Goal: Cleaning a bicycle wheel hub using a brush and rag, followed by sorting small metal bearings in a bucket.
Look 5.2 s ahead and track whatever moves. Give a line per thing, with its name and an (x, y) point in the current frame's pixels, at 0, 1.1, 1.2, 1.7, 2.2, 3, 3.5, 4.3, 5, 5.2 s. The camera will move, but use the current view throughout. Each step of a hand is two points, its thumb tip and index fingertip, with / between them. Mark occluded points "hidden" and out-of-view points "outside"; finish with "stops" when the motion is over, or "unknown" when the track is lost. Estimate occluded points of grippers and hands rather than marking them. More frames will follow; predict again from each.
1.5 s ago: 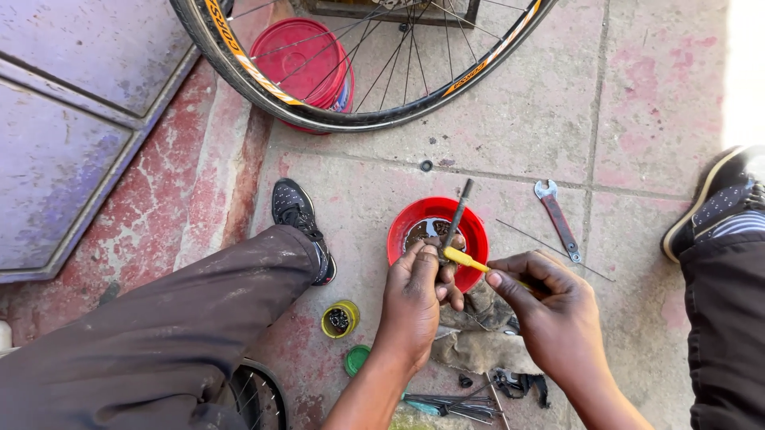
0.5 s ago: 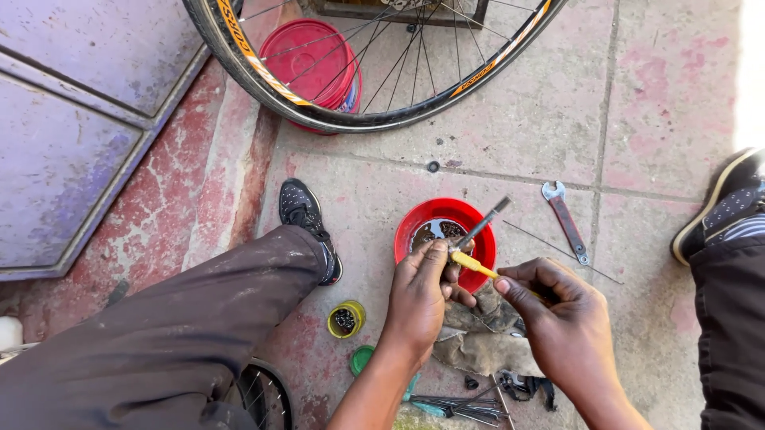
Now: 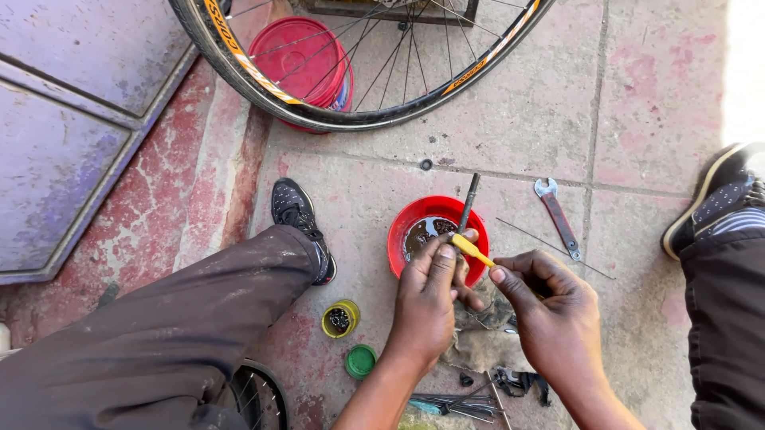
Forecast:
metal hub axle: (463, 225) (464, 231) (479, 237) (462, 234) (442, 219) (462, 205) (467, 207) (452, 206) (436, 209) (433, 209)
yellow toothbrush: hidden hidden hidden hidden hidden hidden hidden hidden (498, 256) (477, 258)
left hand: (446, 247)/(470, 239) (436, 243)/(458, 245) (441, 246)/(464, 251) (428, 242)/(447, 239) (438, 246)/(452, 241) (438, 229)/(452, 232) (438, 231)/(453, 226) (427, 228)/(448, 221) (413, 229)/(428, 225) (413, 229)/(428, 225)
right hand: (498, 274)/(495, 274) (506, 279)/(503, 275) (503, 277)/(500, 274) (499, 285)/(496, 284) (509, 264)/(502, 267) (515, 263)/(503, 262) (512, 268)/(501, 264) (521, 256)/(512, 254) (507, 267)/(528, 249) (496, 275)/(506, 283)

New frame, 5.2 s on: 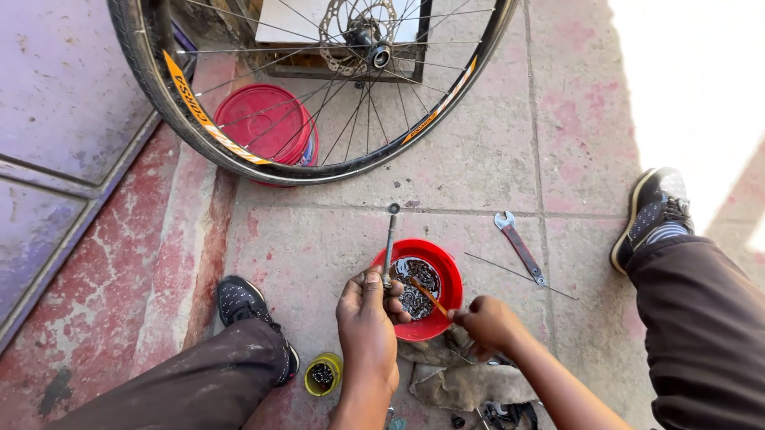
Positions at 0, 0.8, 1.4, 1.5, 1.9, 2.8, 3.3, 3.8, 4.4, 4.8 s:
metal hub axle: (388, 253) (387, 254) (416, 231) (429, 234) (449, 257) (430, 291) (443, 283) (458, 274) (457, 281) (486, 266)
yellow toothbrush: (432, 299) (408, 255) stops
dirty brown rag: (440, 348) (453, 341) (486, 328) (503, 327) (545, 299) (465, 319) (462, 334) (485, 339) (475, 318) (497, 341)
left hand: (372, 276)/(386, 270) (376, 276)/(384, 269) (401, 260)/(403, 249) (408, 261)/(413, 250) (427, 269)/(433, 261) (423, 291)/(429, 285) (448, 292)/(448, 298) (449, 282)/(452, 285) (482, 307)/(472, 270) (478, 301)/(502, 277)
right hand: (457, 310)/(468, 316) (468, 357)/(473, 359) (507, 282)/(497, 292) (510, 278)/(497, 285) (567, 269)/(535, 259) (457, 327)/(451, 304) (462, 308)/(469, 316) (476, 287)/(464, 289) (469, 302)/(459, 288) (487, 279)/(473, 273)

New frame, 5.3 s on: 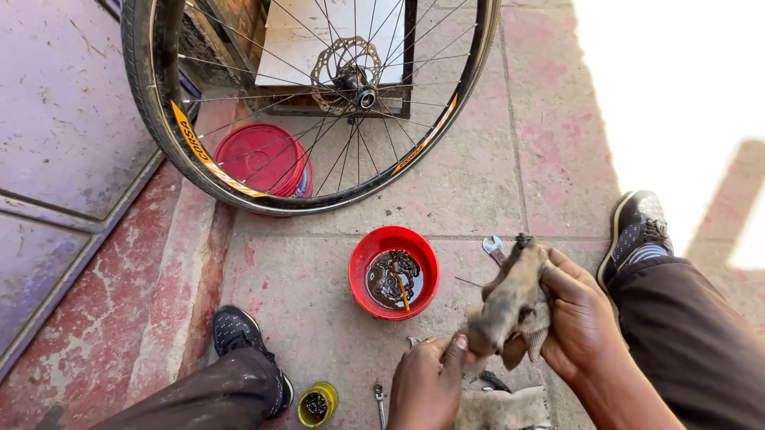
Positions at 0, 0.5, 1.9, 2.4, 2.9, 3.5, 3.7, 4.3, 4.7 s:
metal hub axle: (508, 277) (477, 299) hidden (437, 310) (453, 316) (471, 322) (459, 314) (426, 291) (446, 325)
dirty brown rag: (512, 305) (491, 344) (457, 360) (453, 354) (453, 360) (470, 367) (470, 368) (454, 317) (466, 305)
left hand: (464, 339)/(463, 370) (465, 335)/(474, 336) (441, 324)/(438, 325) (420, 310)/(417, 313) (435, 321)/(438, 304) (461, 332)/(462, 323) (461, 328)/(460, 315) (416, 305)/(426, 293) (403, 305)/(421, 294)
right hand: (542, 262)/(517, 249) (497, 305)/(482, 286) (458, 339)/(456, 322) (465, 319)/(462, 310) (456, 327)/(465, 327) (467, 321)/(465, 316) (469, 312)/(469, 308) (479, 310)/(489, 284) (536, 281)/(517, 264)

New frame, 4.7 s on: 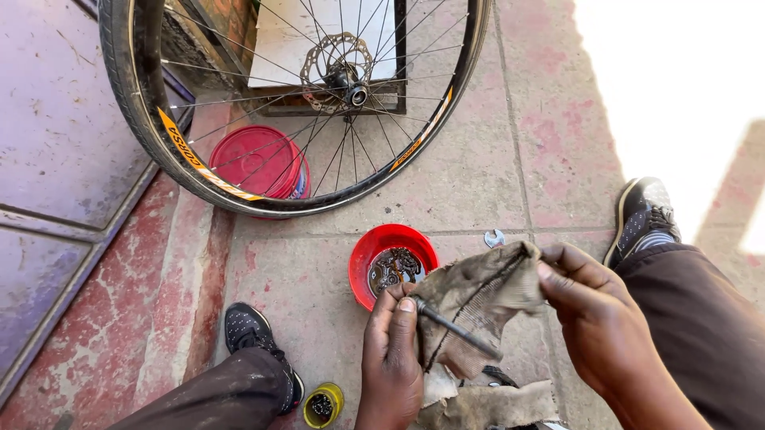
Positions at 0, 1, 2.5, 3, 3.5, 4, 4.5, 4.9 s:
metal hub axle: (452, 326) (460, 310) (464, 277) (436, 289) (426, 295) (424, 300) (435, 318) (452, 348)
dirty brown rag: (472, 305) (494, 362) (465, 322) (451, 315) (443, 328) (442, 330) (432, 324) (461, 336)
left hand: (406, 306)/(425, 293) (452, 321)/(457, 317) (431, 327)/(447, 296) (439, 313)/(438, 277) (431, 317)/(436, 289) (430, 321)/(432, 290) (411, 313)/(421, 288) (423, 326)/(436, 299)
right hand: (546, 279)/(526, 260) (490, 326)/(491, 341) (491, 308)/(478, 277) (471, 328)/(456, 297) (461, 330)/(454, 324) (458, 336)/(460, 331) (452, 339)/(465, 339) (534, 276)/(515, 307)

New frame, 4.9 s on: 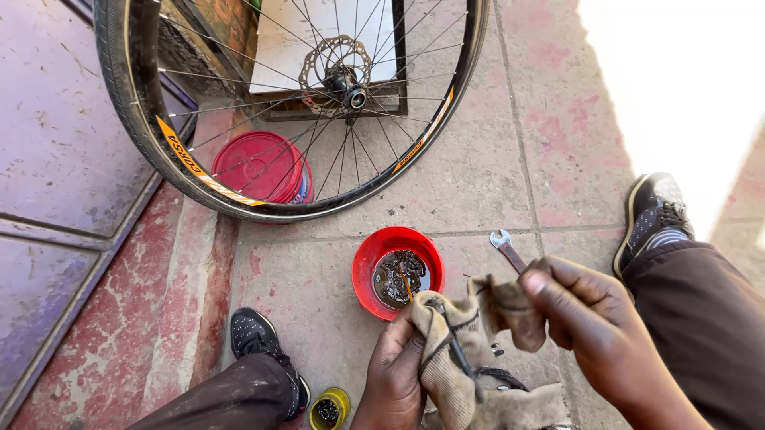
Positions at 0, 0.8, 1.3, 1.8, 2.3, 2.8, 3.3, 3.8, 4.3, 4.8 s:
metal hub axle: (459, 352) (468, 348) (474, 344) (471, 340) (455, 316) (453, 325) (459, 319) (451, 313) (463, 321) (458, 345)
dirty brown rag: (466, 340) (456, 371) (463, 380) (482, 375) (514, 307) (498, 328) (465, 300) (493, 318) (478, 319) (495, 318)
left hand: (428, 331)/(441, 304) (456, 348)/(463, 348) (448, 342)/(475, 346) (409, 333)/(416, 316) (452, 331)/(458, 322) (452, 340)/(454, 310) (457, 339)/(469, 318) (444, 326)/(457, 314) (447, 333)/(464, 348) (448, 320)/(482, 345)
right hand: (536, 279)/(519, 310) (473, 345)/(475, 354) (478, 351)/(489, 358) (493, 346)/(490, 342) (533, 279)/(511, 287) (484, 335)/(486, 331) (471, 328)/(482, 332) (495, 331)/(503, 328) (469, 334)/(491, 341) (495, 310)/(501, 301)

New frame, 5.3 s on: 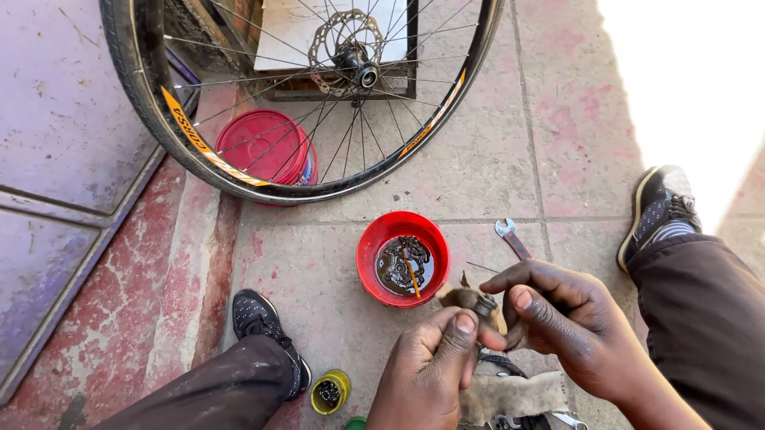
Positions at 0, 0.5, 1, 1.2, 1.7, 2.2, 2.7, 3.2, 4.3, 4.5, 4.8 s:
metal hub axle: (477, 320) (482, 333) (488, 347) (484, 351) (439, 306) (445, 317) (440, 321) (412, 278) (410, 334) (409, 344) (408, 348)
dirty brown rag: (488, 311) (512, 357) (491, 334) (491, 339) (459, 371) (470, 385) (466, 387) (468, 326) (458, 373) (444, 368) (446, 337)
left hand: (464, 315)/(493, 350) (470, 356)/(478, 364) (468, 356)/(475, 389) (464, 356)/(474, 389) (404, 291)/(418, 272) (435, 306)/(452, 275) (441, 314)/(447, 297) (428, 297)/(429, 276) (413, 305)/(420, 309) (389, 286)/(398, 285) (333, 286)/(350, 298)
right hand: (519, 296)/(491, 297) (490, 349)/(508, 363) (484, 362)/(491, 372) (479, 371)/(490, 371) (461, 331)/(453, 358) (464, 348)/(445, 363) (451, 357)/(440, 384) (498, 283)/(476, 283) (449, 377)/(449, 361) (434, 374)/(442, 363) (420, 370)/(436, 363)

